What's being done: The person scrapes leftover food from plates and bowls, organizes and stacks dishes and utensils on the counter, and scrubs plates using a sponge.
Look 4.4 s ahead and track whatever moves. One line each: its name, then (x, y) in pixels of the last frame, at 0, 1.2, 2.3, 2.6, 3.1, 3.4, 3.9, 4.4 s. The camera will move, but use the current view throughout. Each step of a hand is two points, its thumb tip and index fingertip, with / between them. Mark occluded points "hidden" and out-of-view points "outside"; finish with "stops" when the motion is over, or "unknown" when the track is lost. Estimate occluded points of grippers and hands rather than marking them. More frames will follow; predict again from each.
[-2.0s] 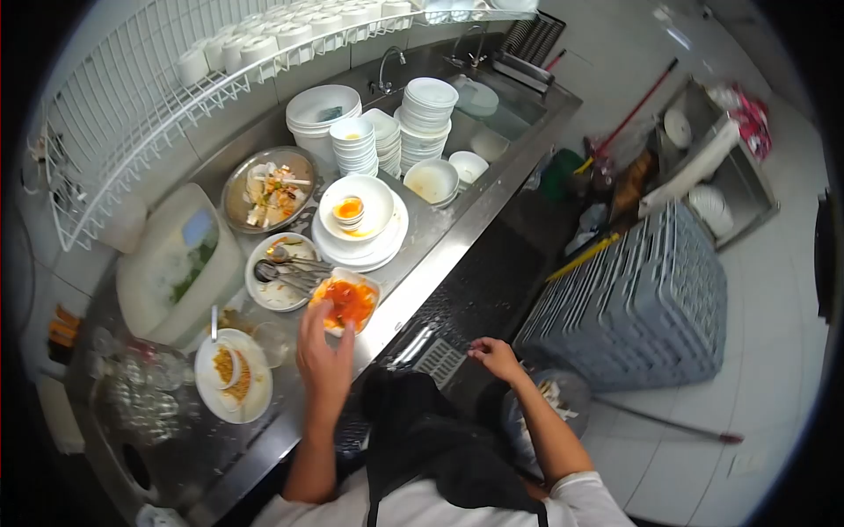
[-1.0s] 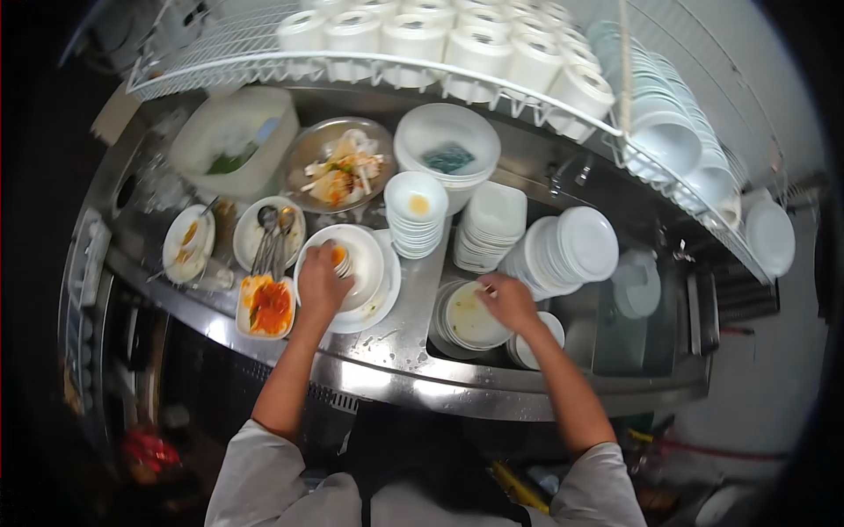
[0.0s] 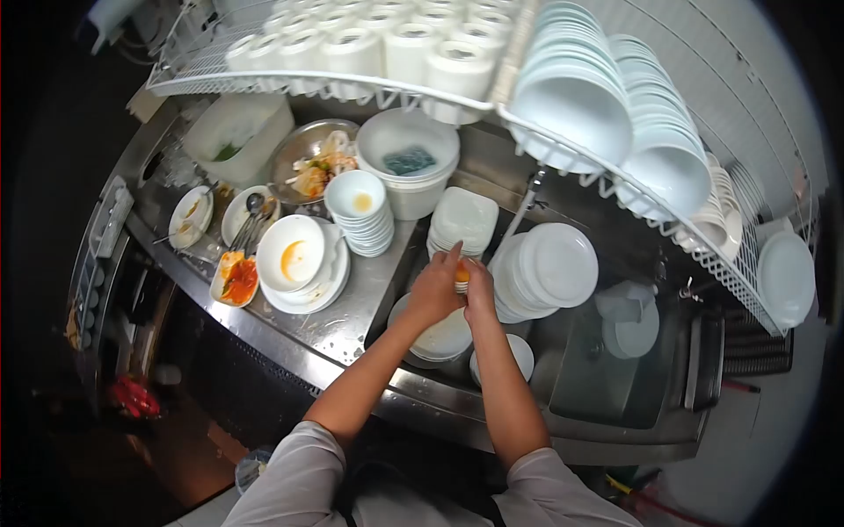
stack of small white sauce dishes: (462, 274) (498, 252) (499, 248) (506, 244) (501, 251) (502, 241) (501, 243) (508, 239)
left hand: (463, 298)/(459, 245) (494, 228)/(502, 233) (485, 228)/(502, 232) (507, 223)/(509, 228) (491, 226)/(502, 231) (489, 214)/(500, 223) (489, 217)/(498, 224) (494, 212)/(504, 222)
right hand: (468, 257)/(460, 255) (508, 231)/(499, 232) (529, 222)/(517, 229) (528, 218)/(510, 221) (536, 226)/(514, 228) (532, 223)/(526, 222) (528, 222)/(527, 224) (532, 225)/(533, 224)

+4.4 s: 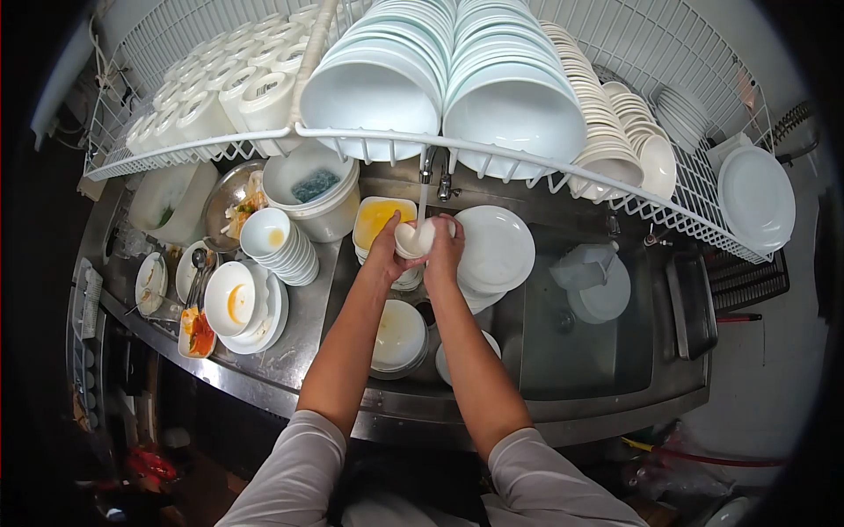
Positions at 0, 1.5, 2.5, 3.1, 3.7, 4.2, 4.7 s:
stack of small white sauce dishes: (415, 238) (303, 182) hidden hidden hidden hidden hidden
white bowl with orange smear: (231, 299) (231, 299) (377, 292) (409, 221) (391, 285) (462, 360) (472, 354)
translucent white paper liner: (262, 290) (262, 290) (371, 355) (317, 325) (227, 234) (235, 240) (235, 240)
left hand: (399, 214)/(415, 221) (211, 376)/(213, 382) (301, 298)/(341, 295) (293, 337)/(297, 321) (206, 234)/(213, 231) (212, 435)/(217, 431) (284, 517)/(283, 516)
right hand: (437, 218)/(443, 215) (297, 194)/(301, 164) (384, 331)/(379, 312) (422, 259)/(414, 247) (422, 273)/(398, 251) (468, 336)/(467, 336) (414, 255)/(406, 255)

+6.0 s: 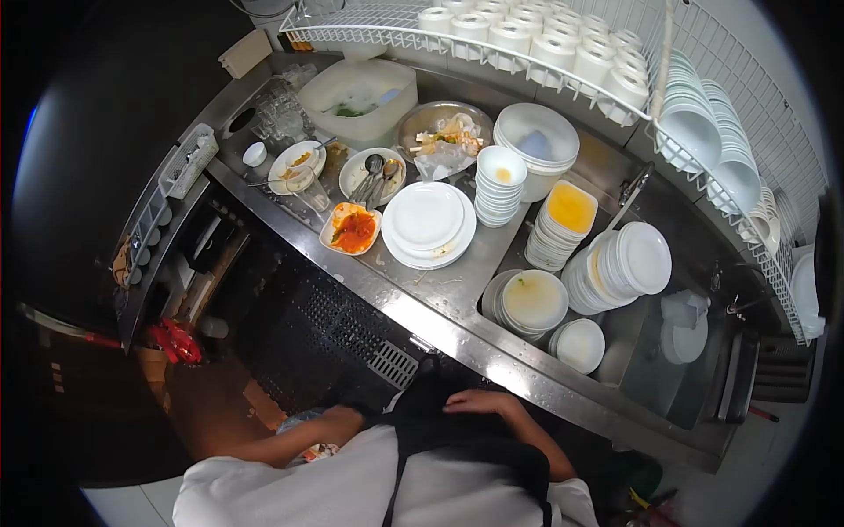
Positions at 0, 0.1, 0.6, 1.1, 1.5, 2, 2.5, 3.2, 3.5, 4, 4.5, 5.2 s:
bunch of metal spoons: (372, 179) (372, 179) (372, 179) (373, 179) (376, 175) (556, 229) (570, 243) (562, 243) (572, 244) (577, 243) (594, 235) (358, 138)
left hand: (358, 436)/(354, 431) (371, 425)/(369, 418) (528, 452)/(528, 447) (382, 198)/(371, 197) (375, 178)/(370, 178) (553, 247)/(552, 227) (595, 243)/(595, 245) (581, 235)/(573, 244) (600, 241)/(600, 247) (601, 238)/(601, 246) (620, 246)/(617, 249) (349, 100)/(362, 106)
right hand: (447, 408)/(444, 409) (467, 423)/(461, 419) (530, 475)/(528, 471) (570, 436)/(574, 428) (522, 332)/(525, 323) (563, 222)/(564, 220) (605, 220)/(600, 225) (599, 226)/(601, 229) (614, 225)/(611, 226) (604, 215)/(595, 222) (613, 207)/(607, 199) (568, 305)/(562, 305)

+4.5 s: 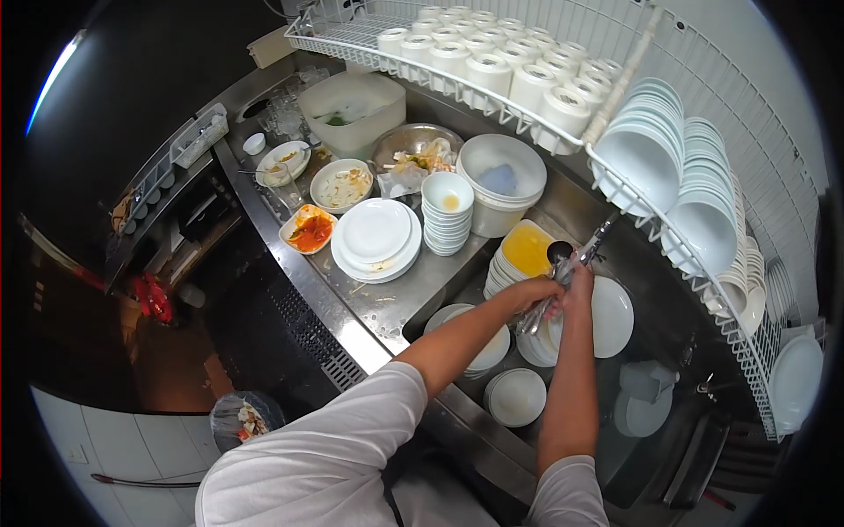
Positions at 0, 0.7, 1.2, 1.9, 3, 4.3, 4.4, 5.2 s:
bunch of metal spoons: (551, 283) (310, 131) (344, 114) hidden hidden hidden hidden hidden
square dish with red sauce: (309, 231) (309, 231) (309, 231) (314, 233) (397, 109) (542, 264) (533, 268) (525, 243)
left hand: (565, 298)/(563, 300) (311, 110)/(320, 117) (358, 107)/(357, 111) (297, 227)/(298, 226) (377, 111)/(379, 101) (518, 264)/(522, 262) (516, 265)/(518, 265) (478, 275)/(476, 283)
right hand: (570, 255)/(567, 246) (487, 348)/(483, 347) (389, 322)/(390, 319) (318, 235)/(317, 235) (376, 132)/(381, 129) (527, 285)/(526, 280) (542, 288)/(541, 286) (553, 295)/(551, 291)

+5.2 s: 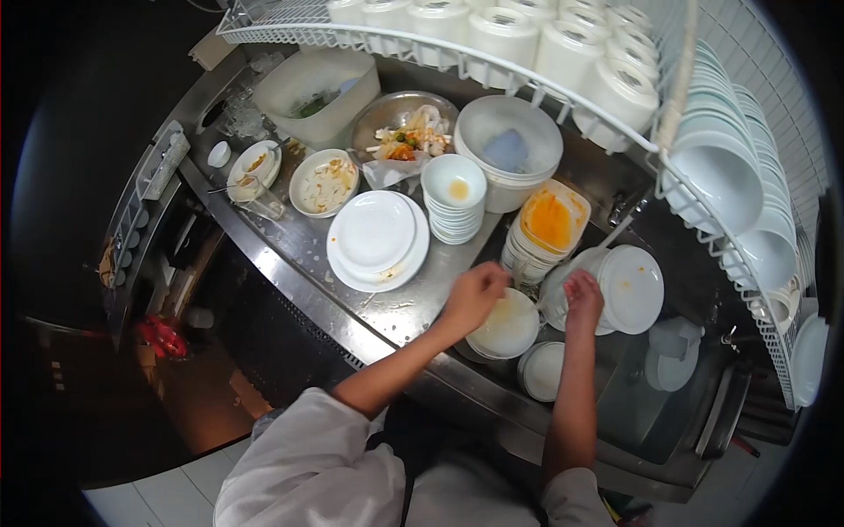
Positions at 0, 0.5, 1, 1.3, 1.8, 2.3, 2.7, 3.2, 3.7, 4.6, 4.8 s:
wide white bowl with food residue: (323, 183) (323, 183) (304, 203) (418, 275) (586, 243) (538, 296) (511, 322) (506, 316) stops
small white bowl with yellow food: (257, 162) (257, 162) (257, 162) (257, 162) (257, 162) (257, 162) (257, 162) (262, 163) (240, 132) (325, 187) (368, 113)
square white noodle dish: (246, 177) (246, 177) (246, 177) (246, 177) (246, 177) (246, 177) (246, 177) (246, 177) (246, 177) (252, 171) (226, 159)
left hand: (505, 277)/(503, 284) (301, 224)/(300, 226) (280, 231)/(279, 218) (369, 293)/(367, 273) (483, 333)/(484, 323) (292, 356)/(297, 357) (216, 256)/(215, 256) (246, 163)/(245, 164) (221, 133)/(222, 135) (236, 176)/(239, 169) (216, 174)/(224, 167)
right hand: (583, 275)/(579, 270) (615, 228)/(608, 230) (520, 307)/(514, 309) (483, 323)/(479, 305) (608, 279)/(615, 257) (566, 275)/(571, 269) (535, 320)/(544, 332) (519, 324)/(526, 335) (275, 168)/(285, 168) (306, 197)/(313, 193) (343, 119)/(361, 100)

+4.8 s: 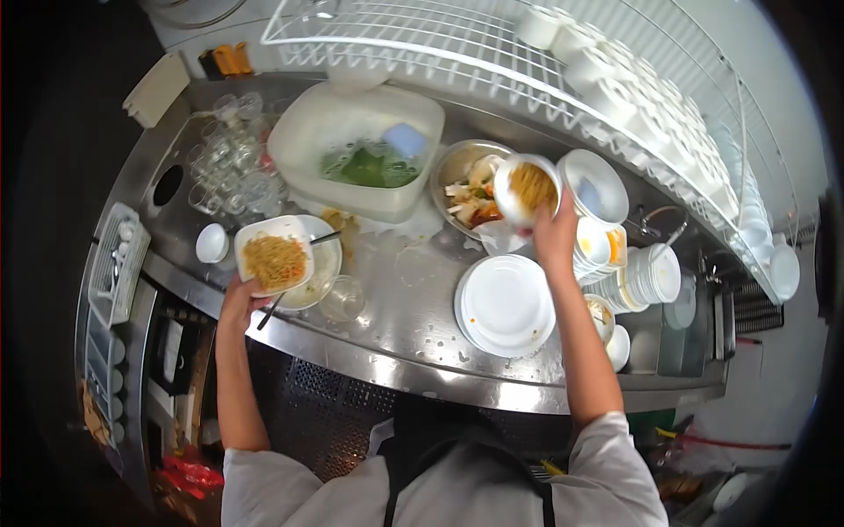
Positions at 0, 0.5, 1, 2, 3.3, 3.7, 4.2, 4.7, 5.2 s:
small white bowl with yellow food: (529, 188) (538, 158) (527, 160) (505, 154) (637, 248) (649, 262) (643, 258) (635, 240) (595, 221)
square white noodle dish: (274, 257) (381, 189) (500, 159) (505, 148) (613, 291) (603, 240) stops
left hand: (258, 281)/(258, 267) (356, 211)/(358, 189) (480, 155)/(485, 140) (484, 154)/(493, 130) (628, 307)/(619, 288) (614, 250)/(610, 252) (639, 260)/(638, 255) (645, 250)/(633, 244) (446, 347)/(420, 344)
right hand: (541, 204)/(549, 182) (554, 172)/(566, 160) (546, 187)/(556, 162) (525, 173)/(527, 148) (650, 257)/(640, 253) (663, 271)/(655, 266) (660, 264)/(660, 263) (645, 253)/(638, 253) (617, 228)/(615, 233)

